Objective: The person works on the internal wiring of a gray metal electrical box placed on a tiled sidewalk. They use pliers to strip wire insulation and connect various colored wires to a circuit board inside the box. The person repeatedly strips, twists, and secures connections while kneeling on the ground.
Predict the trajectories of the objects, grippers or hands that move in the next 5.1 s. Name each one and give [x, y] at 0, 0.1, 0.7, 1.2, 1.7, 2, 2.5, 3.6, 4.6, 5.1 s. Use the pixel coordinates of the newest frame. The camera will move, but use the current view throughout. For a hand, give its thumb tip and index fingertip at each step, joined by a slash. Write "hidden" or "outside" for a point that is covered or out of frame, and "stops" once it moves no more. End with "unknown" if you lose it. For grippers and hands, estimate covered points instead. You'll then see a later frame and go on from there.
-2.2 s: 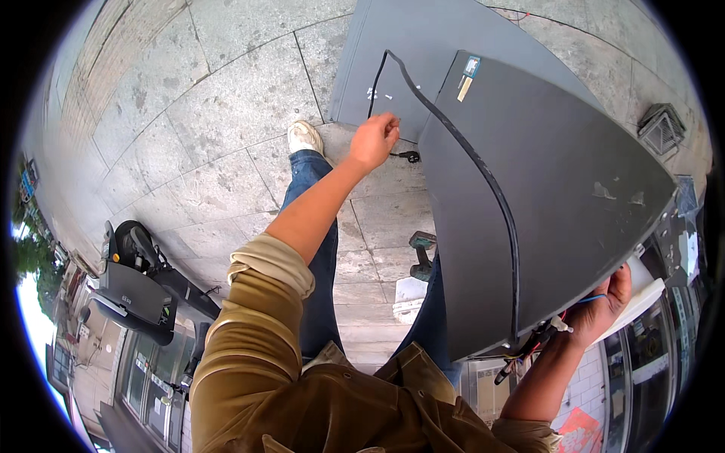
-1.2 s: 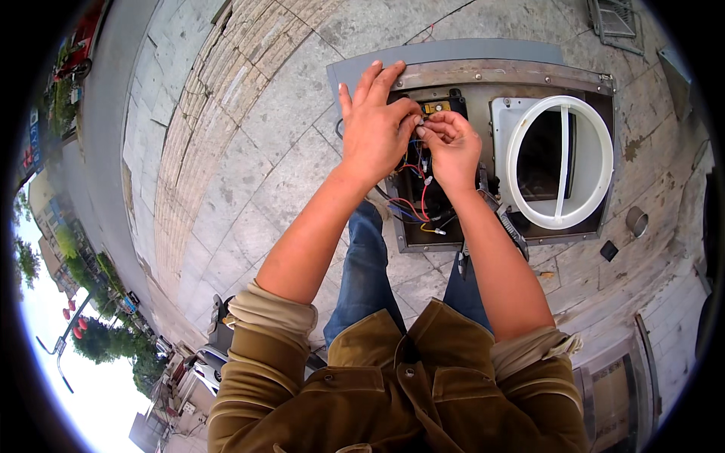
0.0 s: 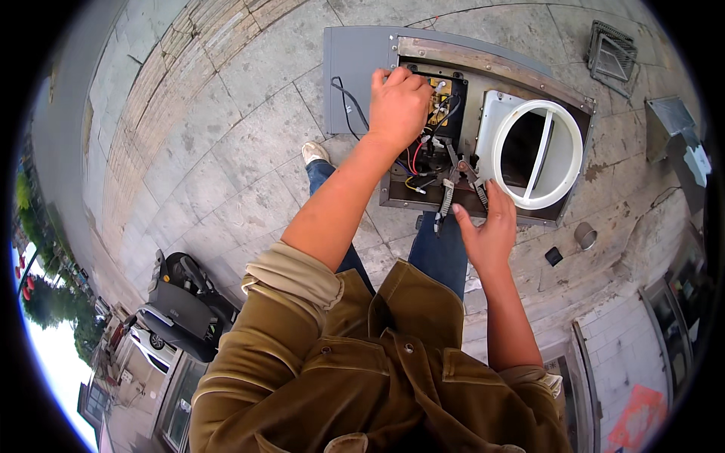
metal pliers with dark taped handles: [458, 173] [458, 173] [488, 170] [466, 122] [475, 135] [474, 137] [475, 141] [463, 142] [461, 139] [455, 141]
right hand: [456, 199]/[486, 175] [437, 223]/[485, 195] [475, 228]/[470, 198] [456, 136]/[453, 138] [462, 155]/[464, 158] [461, 165]/[464, 168] [465, 170]/[472, 173] [463, 166]/[468, 163] [457, 165]/[460, 163] [446, 173]/[460, 171]

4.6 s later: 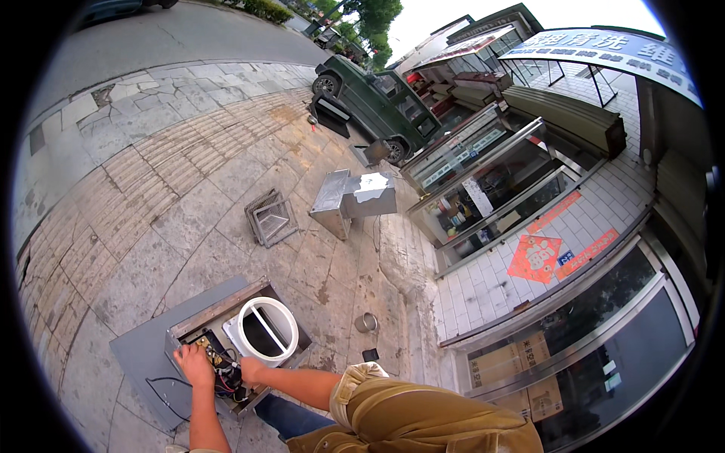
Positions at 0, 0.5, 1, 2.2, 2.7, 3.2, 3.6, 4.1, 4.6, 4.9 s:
metal pliers with dark taped handles: [234, 362] [232, 366] [238, 361] [231, 352] [224, 347] stops
right hand: [246, 375]/[247, 374] [246, 383]/[250, 376] [246, 380]/[253, 373] [233, 364]/[241, 370] [225, 360]/[228, 363] stops

